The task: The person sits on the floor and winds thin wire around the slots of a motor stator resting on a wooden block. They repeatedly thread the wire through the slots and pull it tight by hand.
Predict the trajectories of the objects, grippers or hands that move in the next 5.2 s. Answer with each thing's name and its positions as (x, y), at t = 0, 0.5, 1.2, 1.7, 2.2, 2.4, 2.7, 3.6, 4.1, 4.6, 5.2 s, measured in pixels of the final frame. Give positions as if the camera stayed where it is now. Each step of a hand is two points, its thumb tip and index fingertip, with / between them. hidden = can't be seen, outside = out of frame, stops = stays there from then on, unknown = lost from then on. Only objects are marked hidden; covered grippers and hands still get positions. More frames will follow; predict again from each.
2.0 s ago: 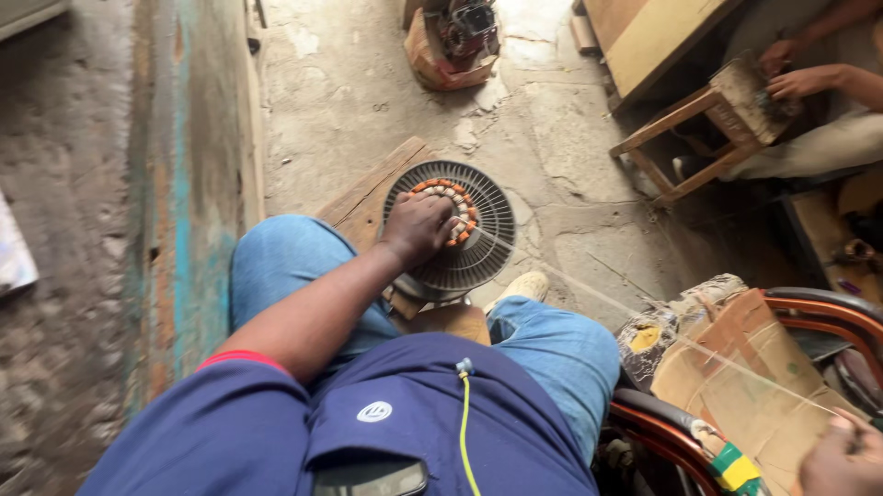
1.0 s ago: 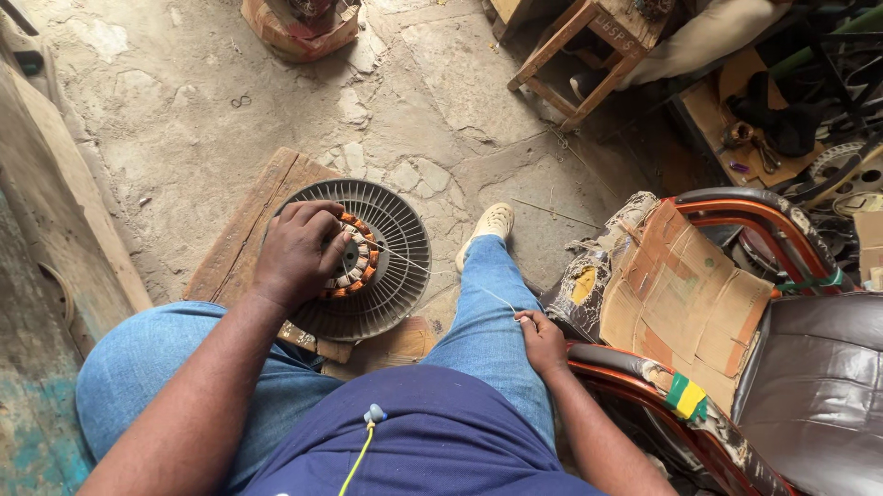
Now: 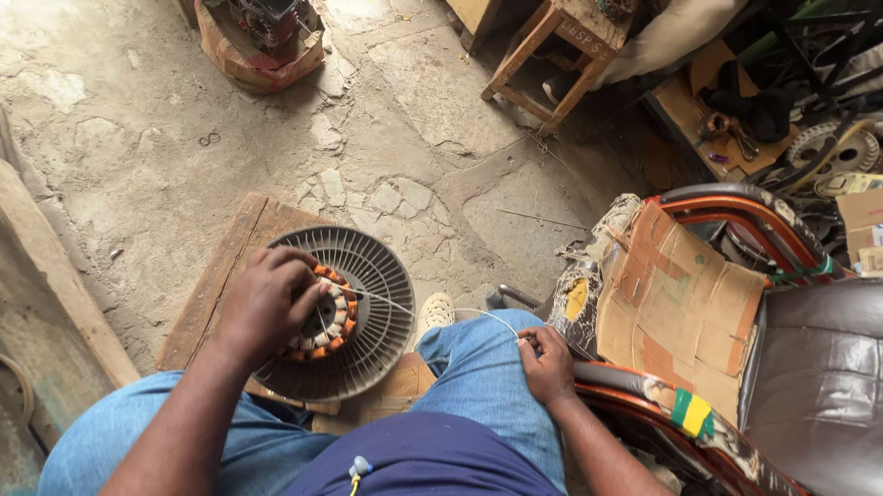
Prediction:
thin white winding thread: (425, 314) (414, 320) (417, 303) (428, 313) (418, 305) (420, 306) (413, 299) (414, 299) (418, 308) (401, 302) (380, 274)
left hand: (321, 286)/(308, 285) (314, 291)/(296, 291) (314, 271)/(301, 262) (333, 272)/(324, 272) (301, 260)/(302, 267) (300, 259)/(304, 264) (294, 256)/(299, 261) (264, 243)/(273, 242) (255, 236)/(268, 236) (191, 221)/(225, 228) (214, 225)/(227, 236)
right hand: (522, 342)/(522, 335) (519, 341)/(521, 330) (516, 332)/(522, 321) (522, 328)/(521, 320) (521, 328)/(520, 320) (521, 328)/(520, 321) (521, 327)/(520, 320) (521, 326)/(521, 318) (522, 333)/(526, 328) (535, 352)/(535, 344) (544, 328)/(546, 325)

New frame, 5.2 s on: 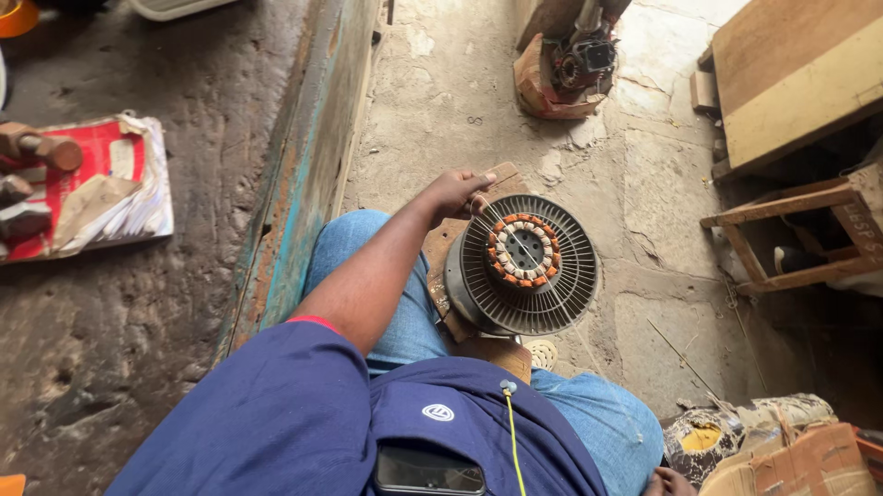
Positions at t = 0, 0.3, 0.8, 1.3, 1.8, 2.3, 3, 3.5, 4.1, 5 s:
thin white winding thread: (555, 292) (569, 313) (538, 303) (538, 299) (536, 303) (537, 306) (534, 303) (582, 401) (536, 305) (591, 389)
left hand: (492, 177)/(485, 191) (478, 188)/(467, 196) (574, 227)/(586, 218) (606, 396)/(621, 392) (612, 405)/(621, 400) (608, 407)/(608, 394) (606, 381)/(601, 368) (607, 358)/(592, 347) (615, 400)/(614, 390) (614, 371)/(602, 365)
right hand: (657, 455)/(661, 454) (685, 429)/(687, 433) (636, 378)/(643, 376) (625, 415)/(631, 410) (625, 415)/(638, 412) (619, 414)/(634, 412) (617, 413)/(630, 416) (626, 417)/(640, 425) (625, 413)/(637, 414) (624, 424)/(631, 430)

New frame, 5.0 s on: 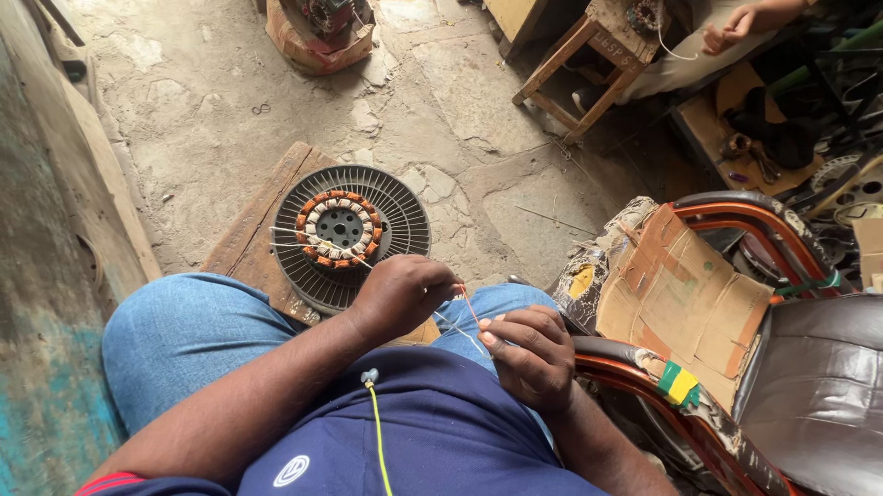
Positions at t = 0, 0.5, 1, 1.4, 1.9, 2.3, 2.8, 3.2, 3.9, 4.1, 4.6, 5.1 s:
thin white winding thread: (448, 321) (446, 331) (462, 329) (446, 326) (443, 301) (438, 299) (429, 296) (434, 297) (410, 267) (403, 263) stops
left hand: (462, 291)/(453, 291) (454, 285)/(443, 285) (469, 310)/(472, 301) (470, 308)/(475, 300) (430, 260)/(444, 242) (336, 259)/(347, 247) (341, 262)/(338, 259) (349, 247)/(346, 245) (346, 254)/(348, 250) stops
right hand: (483, 335)/(486, 338) (484, 342)/(485, 346) (495, 327)/(505, 333) (494, 327)/(508, 333) (515, 306)/(531, 309) (515, 308)/(532, 308) (491, 306)/(506, 302) (492, 311)/(505, 309) (425, 222)/(432, 220) (401, 210)/(405, 207) (389, 216)/(385, 211) (379, 219)/(377, 215)

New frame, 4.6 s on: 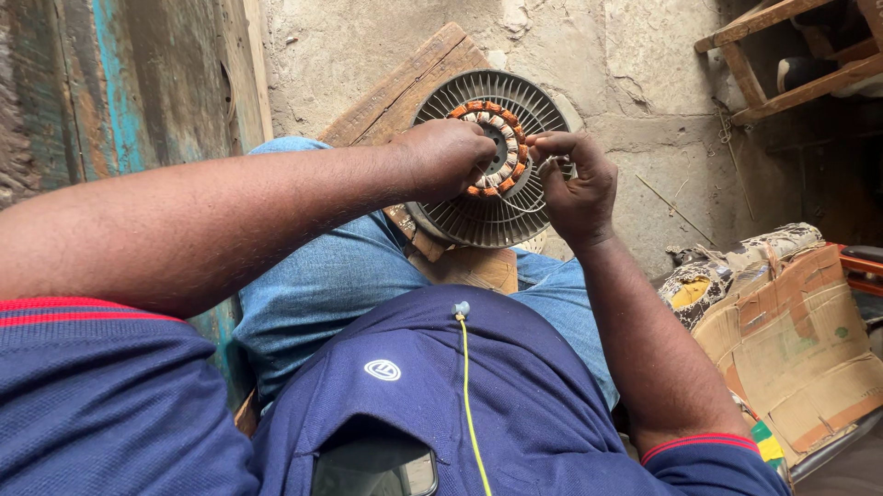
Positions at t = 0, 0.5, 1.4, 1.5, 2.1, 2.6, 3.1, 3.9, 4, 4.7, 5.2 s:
thin white winding thread: (521, 208) (522, 209) (512, 204) (513, 203) (507, 214) (506, 228) (509, 219) (507, 199) (507, 199) (507, 200) (507, 192)
right hand: (539, 150)/(540, 144) (527, 150)/(528, 144) (524, 168)/(515, 171) (529, 167)/(519, 160) (509, 198)/(511, 197) (498, 207)/(502, 207) (495, 193)/(500, 191) (498, 157)/(506, 153) (496, 155)/(504, 150) (498, 163)/(506, 158) (498, 151)/(507, 144)

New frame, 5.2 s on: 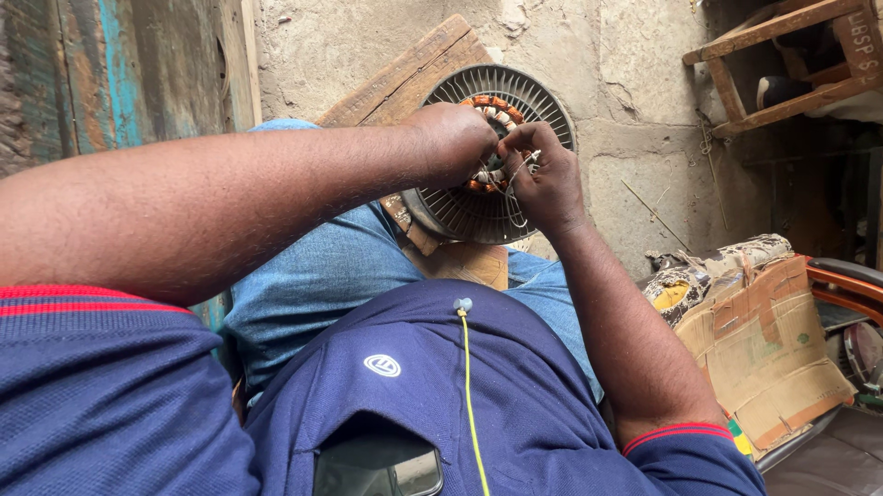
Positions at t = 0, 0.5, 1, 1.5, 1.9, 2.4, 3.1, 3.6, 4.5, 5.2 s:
thin white winding thread: (510, 190) (508, 187) (507, 190) (511, 199) (515, 210) (509, 193) (505, 195) (507, 197) (519, 205) (520, 202)
left hand: (466, 168)/(479, 163) (468, 169)/(479, 162) (467, 170)/(478, 163) (470, 172)/(474, 164) (469, 168)/(473, 165) (469, 170)/(476, 165) (467, 169)/(477, 163) (458, 166)/(474, 156) (445, 163)/(458, 150) (446, 161)/(458, 149)
right hand: (504, 148)/(514, 141) (505, 144)/(512, 140) (500, 155)/(508, 149) (500, 166)/(506, 159) (502, 178)/(507, 174) (505, 151)/(512, 149) (499, 158)/(503, 155) (499, 162)/(505, 157) stops

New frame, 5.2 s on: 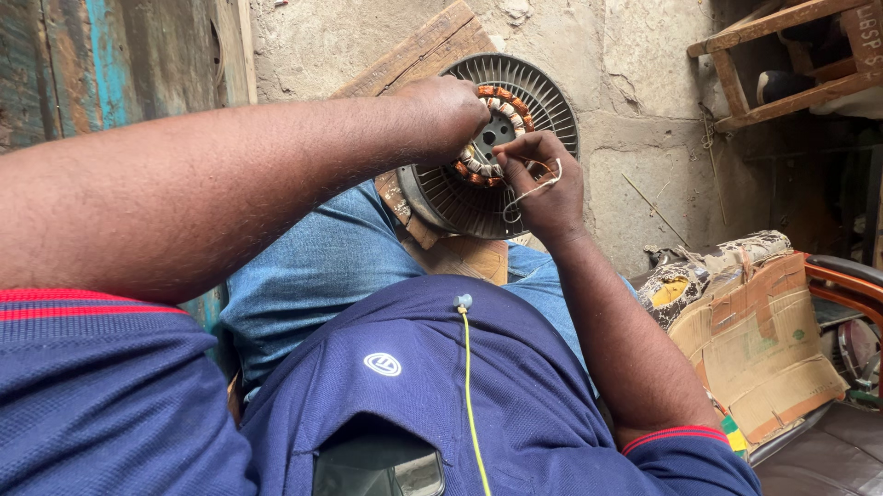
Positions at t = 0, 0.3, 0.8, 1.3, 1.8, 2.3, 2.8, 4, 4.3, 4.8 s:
thin white winding thread: (524, 194) (520, 190) (512, 191) (511, 189) (512, 194) (506, 189) (516, 168) (520, 173) (560, 187) (515, 202)
right hand: (499, 157)/(508, 152) (501, 151)/(508, 146) (493, 160)/(490, 151) (495, 154)/(496, 147) (492, 169)/(494, 160) (583, 154)/(610, 96) (486, 189)/(506, 171) (645, 226)/(646, 221) (733, 275)/(732, 279) (576, 237)/(585, 217)

